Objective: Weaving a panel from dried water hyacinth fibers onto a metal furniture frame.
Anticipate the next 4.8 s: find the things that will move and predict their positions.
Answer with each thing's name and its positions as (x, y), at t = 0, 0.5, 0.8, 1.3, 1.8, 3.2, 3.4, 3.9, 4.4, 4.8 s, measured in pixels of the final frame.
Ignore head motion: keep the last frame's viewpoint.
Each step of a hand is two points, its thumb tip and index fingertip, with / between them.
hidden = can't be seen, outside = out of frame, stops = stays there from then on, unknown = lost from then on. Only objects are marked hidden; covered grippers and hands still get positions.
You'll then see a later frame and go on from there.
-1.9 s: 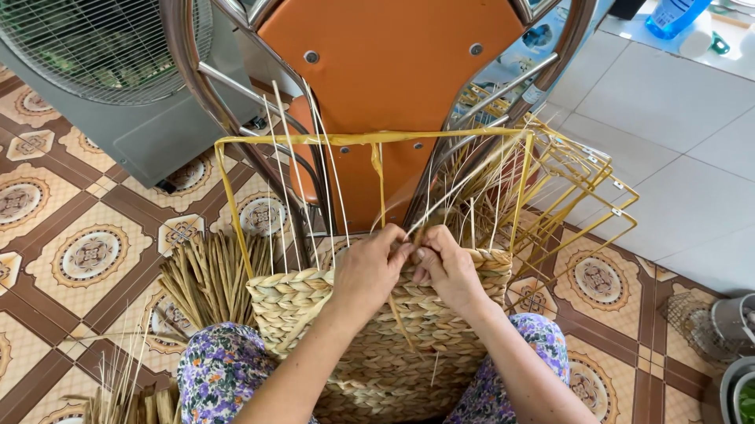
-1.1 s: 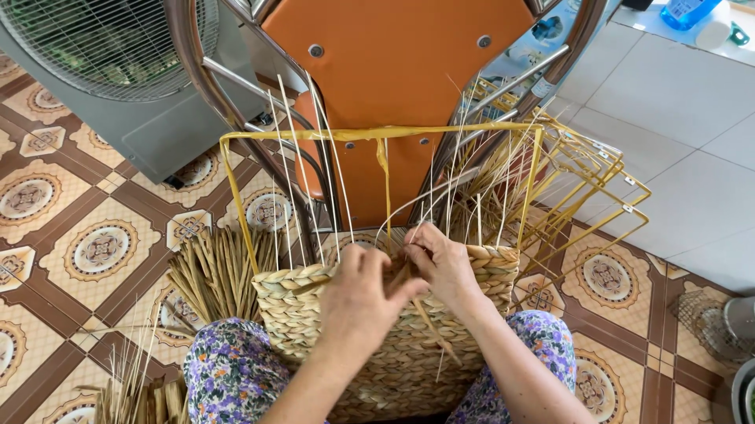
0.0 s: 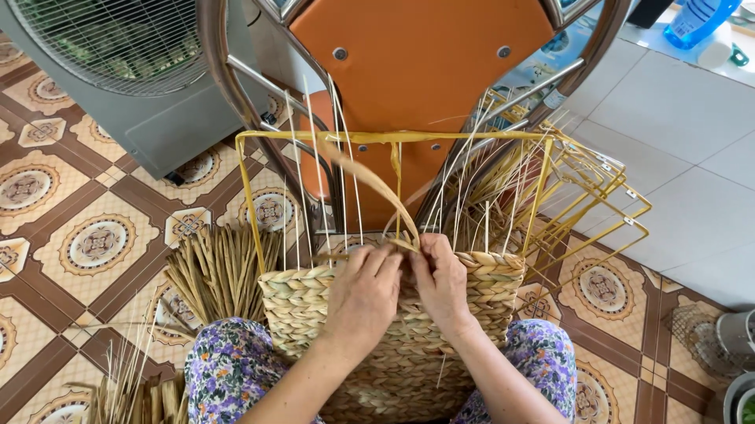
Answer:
short water hyacinth weaving strands: (387, 194) (384, 189) (395, 216) (373, 275) (342, 284) (355, 299) (356, 293) (353, 276) (383, 226) (329, 261)
left hand: (399, 274)/(396, 255) (385, 267)/(384, 254) (383, 238)/(383, 210) (357, 270)/(358, 267) (383, 337)/(358, 336) (340, 271)/(341, 274) (326, 274)/(319, 272) (349, 283)/(339, 285) (365, 249)/(373, 237) (371, 291)/(374, 274)
right hand: (416, 251)/(416, 246) (412, 249)/(419, 238) (404, 246)/(400, 245) (405, 258)/(404, 238) (422, 253)/(416, 241) (385, 262)/(378, 250) (386, 254)/(384, 246) (368, 282)/(364, 255) (388, 255)/(386, 253) (382, 263)/(370, 254)

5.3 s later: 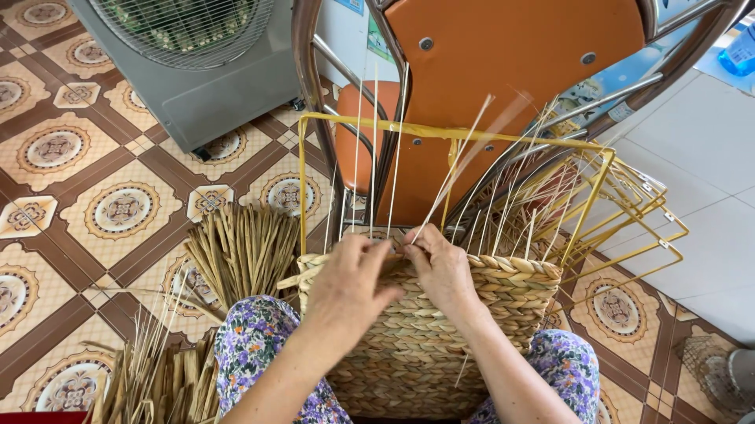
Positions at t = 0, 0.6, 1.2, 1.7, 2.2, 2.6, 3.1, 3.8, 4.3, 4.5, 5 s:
short water hyacinth weaving strands: (324, 271) (377, 245) (367, 283) (363, 284) (349, 282) stops
twisted dried water hyacinth strand: hidden hidden hidden hidden hidden hidden (127, 352) (359, 351) (392, 362) (381, 360) (297, 396)
left hand: (391, 282)/(378, 249) (381, 252)/(370, 248) (380, 263)/(378, 243) (360, 264)/(360, 258) (168, 355)/(170, 354) (140, 370)/(127, 373) (129, 394)/(119, 402) (334, 388)/(336, 392) (198, 344)/(176, 332) (179, 334)/(171, 337) (88, 275)/(105, 268)
right hand: (411, 244)/(409, 237) (396, 252)/(391, 244) (397, 252)/(390, 248) (396, 251)/(396, 239) (467, 287)/(460, 282) (473, 293)/(467, 287) (453, 297)/(446, 289) (373, 336)/(358, 315) (416, 303)/(394, 298) (401, 316)/(390, 300) (319, 391)/(305, 403)

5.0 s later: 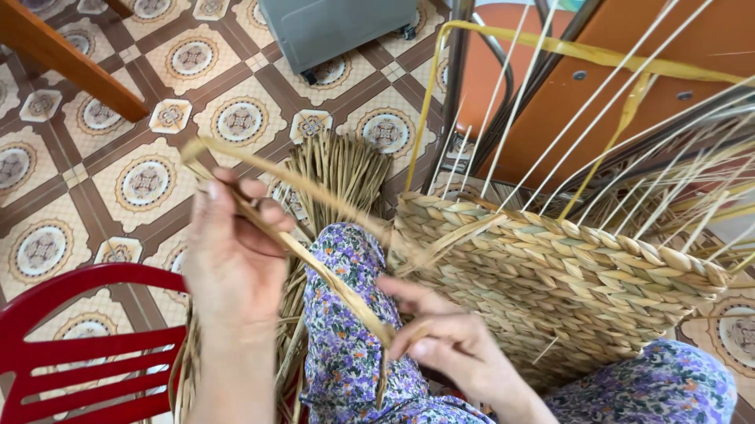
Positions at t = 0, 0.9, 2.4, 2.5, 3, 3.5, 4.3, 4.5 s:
short water hyacinth weaving strands: (454, 239) (454, 239) (454, 239) (454, 239) (454, 239) (482, 220) (469, 196) (503, 185)
twisted dried water hyacinth strand: (387, 347) (391, 258) hidden (285, 235) (342, 240) (340, 238) (330, 237) (330, 237)
thin dried water hyacinth strand: (277, 236) (353, 231) hidden (268, 237) (335, 222) (333, 219) (313, 230) (313, 230)
left hand: (211, 186)/(225, 183) (458, 291)/(485, 271) (330, 179)/(350, 170) (469, 217)/(484, 207) (487, 227)/(488, 215) (482, 229)/(479, 219) (466, 207)/(459, 207) (476, 208)/(476, 203)
right hand: (411, 349)/(393, 356) (477, 314)/(465, 325) (513, 223)/(518, 195) (503, 214)/(504, 203) (509, 248)/(511, 243) (506, 203)/(506, 204) (484, 212)/(485, 210) (497, 208)/(491, 205)

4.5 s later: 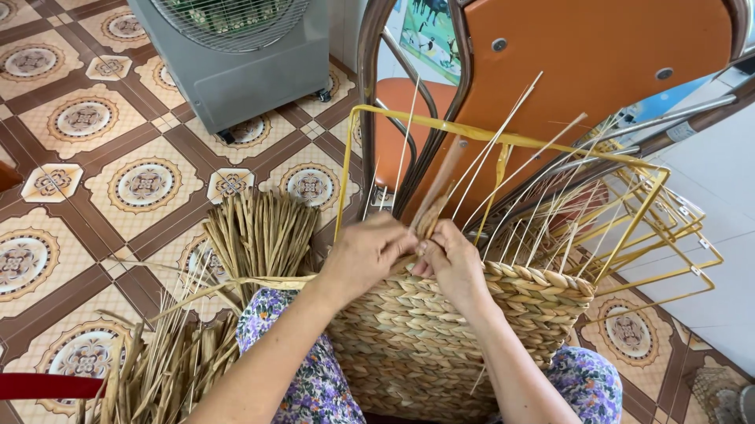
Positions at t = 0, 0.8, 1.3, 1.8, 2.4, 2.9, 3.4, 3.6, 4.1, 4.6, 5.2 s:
short water hyacinth weaving strands: (427, 224) (395, 250) (378, 241) (367, 279) (367, 279) hidden hidden hidden hidden hidden hidden
twisted dried water hyacinth strand: (274, 285) (273, 289) (248, 281) (343, 202) (259, 288) (284, 263) (266, 293) (264, 292) (352, 264) (301, 283) (291, 285)
thin dried water hyacinth strand: (254, 280) (261, 282) (248, 241) (337, 190) (349, 248) (369, 250) (372, 230) (384, 223) (361, 254) (338, 237) (338, 237)
left hand: (408, 245)/(407, 240) (372, 268)/(381, 249) (368, 251)/(371, 232) (383, 212)/(392, 223) (337, 250)/(342, 230) (343, 263)/(356, 252) (366, 243)/(365, 244) (374, 251)/(372, 246) (353, 250)/(345, 244) (180, 318)/(182, 318) (227, 377)/(208, 407)
right hand: (426, 242)/(421, 241) (410, 244)/(409, 239) (391, 245)/(389, 238) (410, 237)/(408, 233) (388, 243)/(391, 237) (396, 246)/(390, 235) (391, 244)/(389, 244) (394, 241)/(387, 238) (378, 241)/(380, 237) (390, 244)/(385, 218) (390, 246)/(383, 222)

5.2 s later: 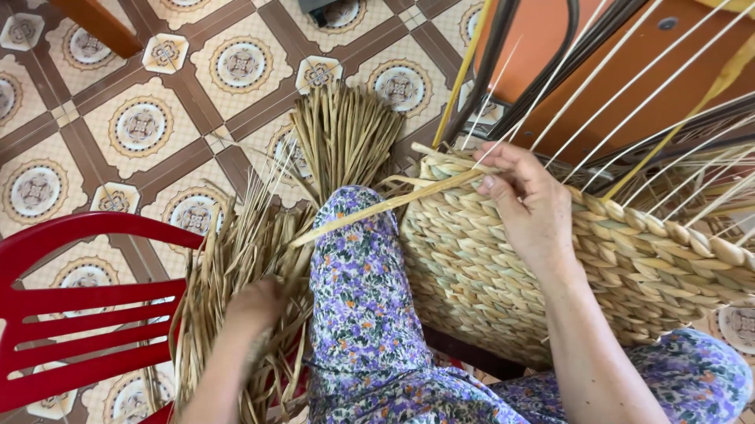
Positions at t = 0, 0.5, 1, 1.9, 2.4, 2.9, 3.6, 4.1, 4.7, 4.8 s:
twisted dried water hyacinth strand: (383, 206) (418, 188) (462, 226) stops
wide pale water hyacinth strand: hidden (99, 30) (289, 161) (472, 255) (488, 254) (497, 261) (485, 284) (482, 297) (410, 222) (413, 220)
left hand: (297, 281)/(280, 302) (181, 262)/(194, 250) (301, 190)/(322, 182) (464, 271)/(438, 274) (476, 275)/(507, 244) (511, 294)/(518, 280) (504, 285)/(521, 272) (483, 304)/(477, 301) (329, 197)/(340, 192) (321, 194)/(332, 196)
right hand: (492, 177)/(490, 147) (508, 183)/(504, 154) (437, 274)/(434, 234) (538, 251)/(537, 207) (508, 288)/(522, 296) (546, 289)/(540, 310) (480, 319)/(483, 316) (496, 305)/(505, 321) (549, 283)/(537, 282) (557, 273)/(541, 261)

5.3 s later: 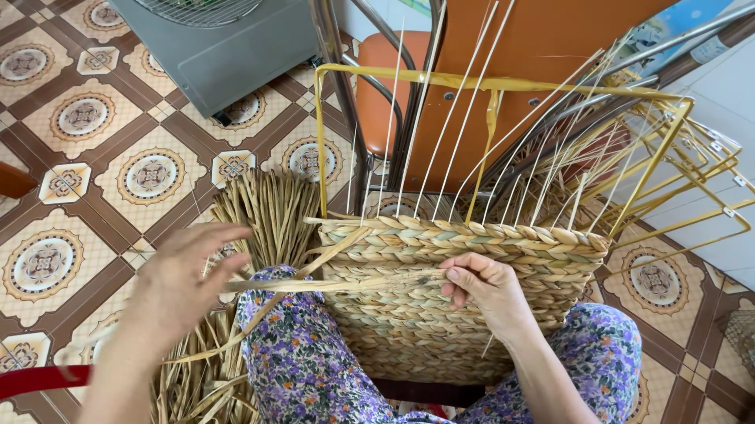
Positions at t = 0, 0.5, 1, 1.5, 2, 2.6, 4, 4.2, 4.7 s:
twisted dried water hyacinth strand: (277, 297) (277, 297) (277, 297) (320, 253) (317, 259) (313, 235) (254, 193) (270, 182) (304, 235)
wide pale water hyacinth strand: (313, 286) (307, 312) (228, 304) (209, 286) (212, 275) (198, 301) (283, 276) stops
left hand: (248, 262)/(253, 238) (413, 283)/(408, 276) (354, 267)/(355, 261) (355, 231)/(358, 219) (352, 230)/(351, 221) (328, 240)/(323, 224) (245, 228)/(183, 167) (296, 218)/(243, 165) (304, 234)/(302, 229)
right hand: (454, 271)/(445, 268) (460, 266)/(459, 250) (409, 251)/(400, 234) (382, 242)/(385, 238) (371, 241)/(370, 234) (351, 235)/(352, 213) (352, 207)/(350, 205) (354, 214)/(351, 207) (351, 214)/(357, 210)

